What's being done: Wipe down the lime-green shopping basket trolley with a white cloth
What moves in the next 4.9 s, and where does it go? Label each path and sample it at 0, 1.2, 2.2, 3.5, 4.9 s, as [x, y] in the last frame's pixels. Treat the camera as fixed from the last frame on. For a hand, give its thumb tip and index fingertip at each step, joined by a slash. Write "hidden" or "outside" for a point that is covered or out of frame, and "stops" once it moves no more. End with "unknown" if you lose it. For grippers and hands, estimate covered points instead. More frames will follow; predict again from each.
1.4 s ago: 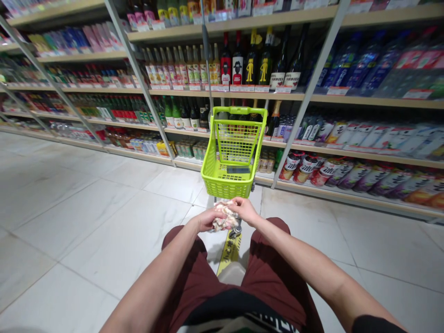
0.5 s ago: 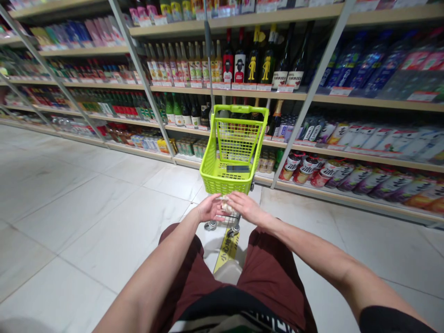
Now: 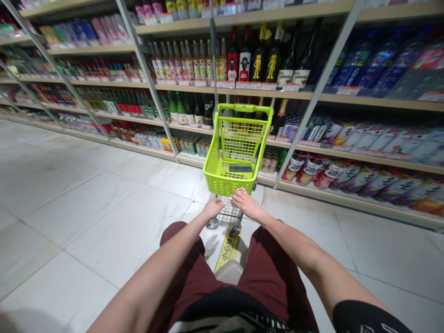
lime-green shopping basket trolley: [235, 160] [232, 160] [236, 158] [237, 158] [233, 147]
white cloth: [238, 194] [208, 182] [235, 186] [242, 179] [246, 174]
left hand: [224, 204]/[223, 202] [207, 204]/[207, 195] [223, 204]/[223, 195] [214, 188]/[217, 174] [216, 184]/[221, 172]
right hand: [235, 202]/[229, 199] [208, 193]/[202, 190] [236, 196]/[229, 192] [247, 185]/[240, 172] [247, 180]/[246, 170]

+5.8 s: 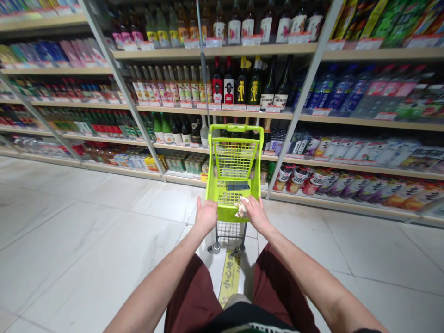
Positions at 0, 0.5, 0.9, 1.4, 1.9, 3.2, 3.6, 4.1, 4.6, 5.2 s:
lime-green shopping basket trolley: [234, 179] [233, 181] [230, 183] [232, 182] [232, 183] [210, 177] [205, 180] [205, 179] [208, 182] [213, 183]
white cloth: [242, 206] [245, 211] [230, 213] [225, 212] [220, 211] [220, 191] [231, 192] [223, 193] [217, 189] [201, 179]
left hand: [216, 211]/[218, 207] [228, 212]/[224, 217] [221, 213]/[219, 215] [245, 217]/[250, 204] [215, 218]/[222, 212] [219, 198]/[224, 194] [223, 199]/[230, 193] [221, 192]/[226, 187] [218, 197]/[217, 183] [203, 181]/[203, 177]
right hand: [248, 210]/[241, 202] [248, 216]/[242, 206] [236, 217]/[229, 209] [247, 211]/[248, 191] [256, 206]/[260, 189] [250, 196]/[247, 191] [241, 202]/[237, 198] [239, 197]/[240, 186] [217, 191]/[213, 191] [233, 191]/[228, 182]

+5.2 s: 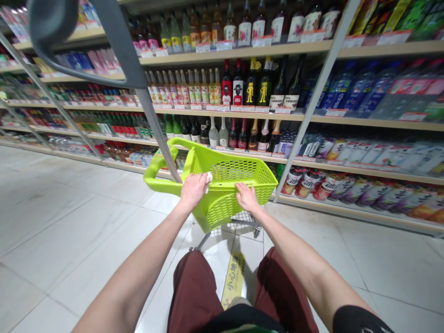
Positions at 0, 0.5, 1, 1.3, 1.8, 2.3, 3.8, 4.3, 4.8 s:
lime-green shopping basket trolley: [219, 185] [216, 184] [214, 177] [206, 179] [210, 183] [215, 177] [217, 177] [215, 178] [199, 176]
white cloth: [207, 180] [201, 182] [219, 180] [206, 178] [209, 186] [226, 184] [270, 185] [254, 185] [185, 143]
left hand: [209, 182]/[210, 179] [201, 183]/[204, 178] [216, 193]/[218, 177] [201, 197]/[206, 180] [190, 191]/[195, 183] [211, 194]/[215, 185] [216, 196]/[219, 184] [218, 199]/[220, 184] [169, 180]/[156, 162]
right hand: [238, 194]/[234, 184] [237, 199]/[233, 186] [216, 187]/[215, 179] [203, 183]/[203, 177] [213, 191]/[209, 186] [230, 191]/[224, 184] [271, 192]/[266, 186] [255, 193]/[249, 186] [194, 157]/[182, 146]

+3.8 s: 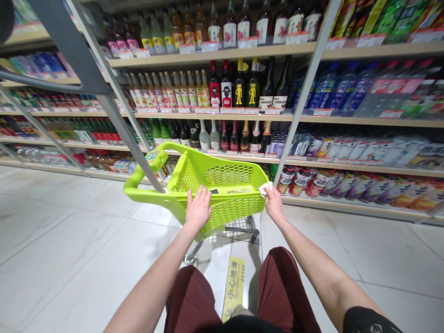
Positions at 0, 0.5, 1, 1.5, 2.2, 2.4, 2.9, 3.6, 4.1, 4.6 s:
lime-green shopping basket trolley: [208, 190] [207, 191] [186, 198] [172, 209] [177, 209] [183, 204] [186, 207] [196, 206] stops
white cloth: [265, 189] [249, 190] [170, 154] [137, 184] [139, 187] [138, 181] [172, 204] [183, 225] [190, 200] [200, 200]
left hand: [209, 205]/[211, 192] [212, 209]/[213, 193] [155, 195]/[139, 176] [150, 206]/[140, 185] [150, 209]/[140, 187] [153, 209]/[142, 188] [164, 223]/[157, 203] [183, 220]/[186, 214] [185, 232]/[184, 220] [182, 234]/[181, 216]
right hand: [266, 196]/[260, 189] [250, 198]/[244, 191] [182, 168]/[167, 158] [149, 197]/[132, 197] [154, 197]/[137, 196] [153, 190]/[138, 186] [175, 217]/[168, 213] [192, 230]/[181, 219] [198, 211]/[189, 205] [211, 207]/[202, 202]

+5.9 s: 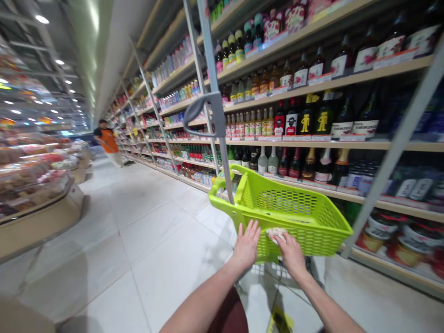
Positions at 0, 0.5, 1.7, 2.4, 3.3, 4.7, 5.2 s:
white cloth: [275, 234] [279, 217] [310, 234] [324, 252] [338, 240] [287, 222] [262, 226]
left hand: [256, 246]/[260, 228] [267, 246]/[275, 229] [295, 249]/[303, 235] [313, 257]/[319, 242] [315, 250]/[324, 239] [261, 238]/[266, 223] [243, 239]/[249, 224]
right hand: [285, 247]/[275, 237] [286, 227]/[278, 216] [315, 246]/[308, 233] [333, 259]/[323, 248] [343, 253]/[336, 237] [291, 236]/[286, 222] [268, 238]/[261, 226]

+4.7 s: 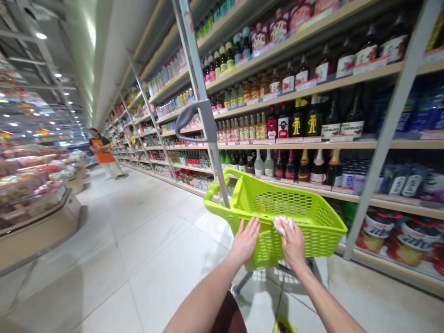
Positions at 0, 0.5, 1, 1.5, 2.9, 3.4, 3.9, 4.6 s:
lime-green shopping basket trolley: [274, 217] [274, 219] [272, 218] [272, 218] [264, 216] stops
white cloth: [282, 225] [257, 230] [240, 229] [235, 238] [250, 215] [262, 215] [281, 230] [298, 246]
left hand: [256, 241]/[261, 226] [238, 244]/[244, 228] [222, 246]/[226, 226] [217, 251]/[220, 230] [238, 233]/[241, 214] [250, 233]/[254, 214] [264, 243]/[271, 228] [283, 252]/[292, 238]
right hand: [286, 238]/[281, 225] [263, 241]/[255, 230] [245, 237]/[237, 228] [241, 242]/[233, 236] [256, 223]/[251, 212] [268, 225]/[262, 216] [287, 240]/[279, 229] [304, 253]/[295, 241]

